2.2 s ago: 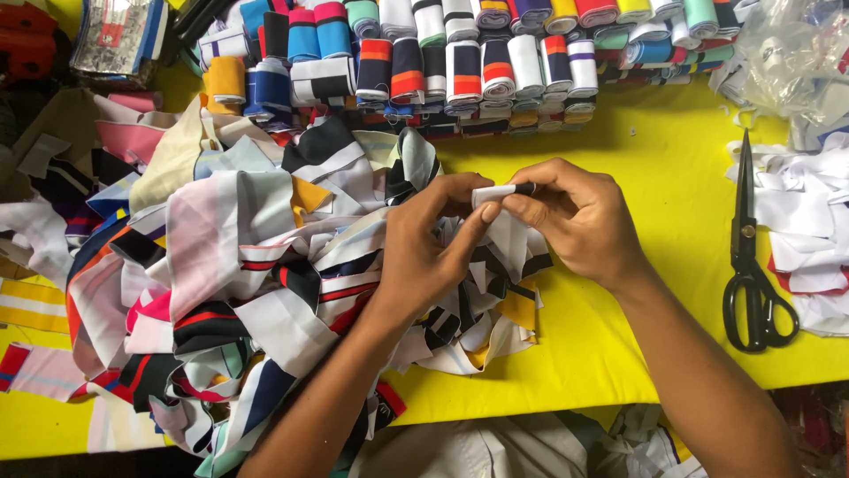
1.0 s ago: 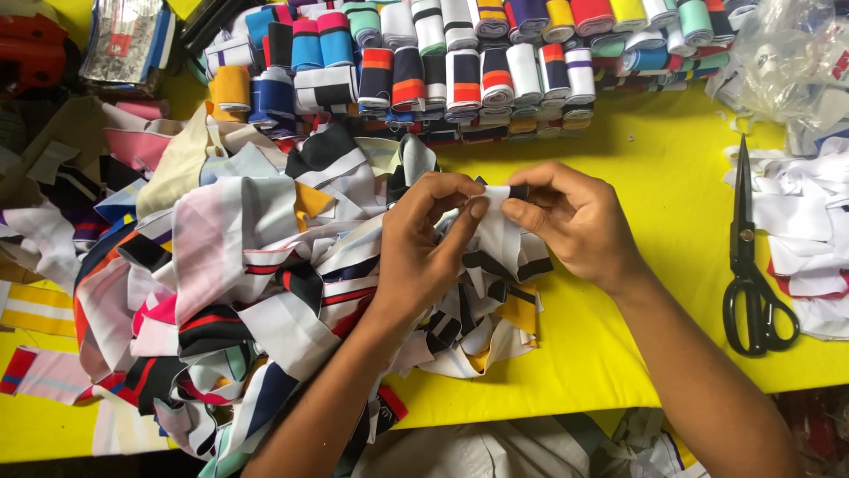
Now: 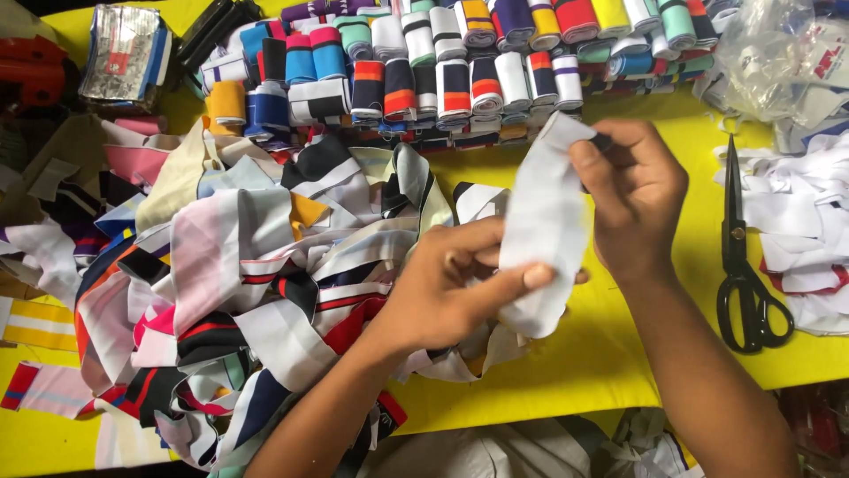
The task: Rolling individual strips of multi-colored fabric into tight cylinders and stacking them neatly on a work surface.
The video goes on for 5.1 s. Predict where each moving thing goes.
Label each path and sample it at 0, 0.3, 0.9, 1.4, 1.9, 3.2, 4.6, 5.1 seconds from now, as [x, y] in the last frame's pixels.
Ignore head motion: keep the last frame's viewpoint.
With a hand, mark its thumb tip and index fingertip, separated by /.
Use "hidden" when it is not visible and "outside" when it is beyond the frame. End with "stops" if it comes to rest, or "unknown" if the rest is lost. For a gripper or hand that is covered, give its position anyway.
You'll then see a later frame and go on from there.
white fabric strip with black edge: [547, 219] [538, 188] [489, 211] [495, 220] [489, 215] [485, 219] [486, 216] [489, 212]
left hand: [548, 279]/[566, 250] [519, 274]/[539, 256] [479, 213]/[484, 197] [475, 215]/[485, 200] [478, 214]/[480, 195] [468, 211]/[466, 177] [478, 212]/[483, 206] [480, 218]/[484, 198]
right hand: [582, 149]/[592, 135] [567, 155]/[572, 147] [506, 216]/[504, 197] [528, 213]/[503, 204] [501, 208]/[494, 198] [523, 203]/[502, 198] [505, 206]/[490, 204] [504, 211]/[492, 197]

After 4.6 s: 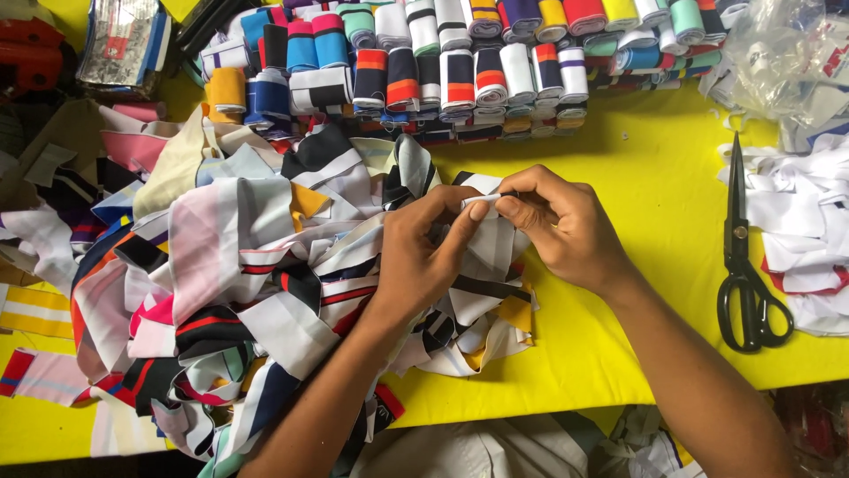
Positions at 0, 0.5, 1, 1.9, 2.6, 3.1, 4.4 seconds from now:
left hand: [480, 206]/[486, 200] [482, 212]/[486, 191] [455, 204]/[481, 199] [475, 201]/[476, 188] [475, 209]/[485, 190] [477, 206]/[487, 189] [449, 208]/[475, 195]
right hand: [507, 200]/[492, 198] [506, 206]/[495, 191] [520, 204]/[508, 197] [496, 204]/[488, 184] [508, 207]/[499, 189] [514, 208]/[500, 173] [518, 201]/[506, 191]

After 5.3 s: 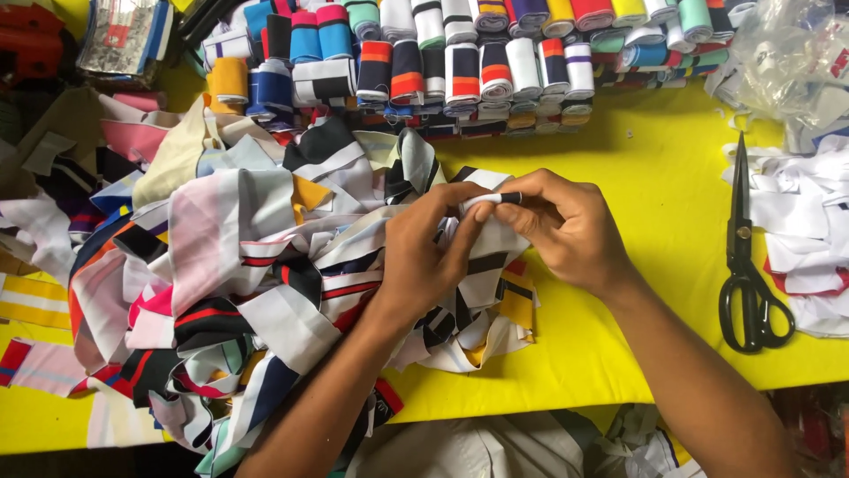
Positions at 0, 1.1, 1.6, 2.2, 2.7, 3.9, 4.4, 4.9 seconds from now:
left hand: [479, 205]/[486, 190] [475, 203]/[485, 184] [452, 214]/[482, 203] [470, 215]/[468, 202] [474, 202]/[475, 190] [476, 204]/[479, 179] [476, 198]/[477, 179] [479, 204]/[484, 182]
right hand: [504, 208]/[491, 200] [503, 204]/[498, 185] [520, 196]/[506, 190] [499, 208]/[490, 190] [499, 201]/[492, 187] [521, 211]/[505, 193] [510, 188]/[503, 177] [506, 190]/[498, 179]

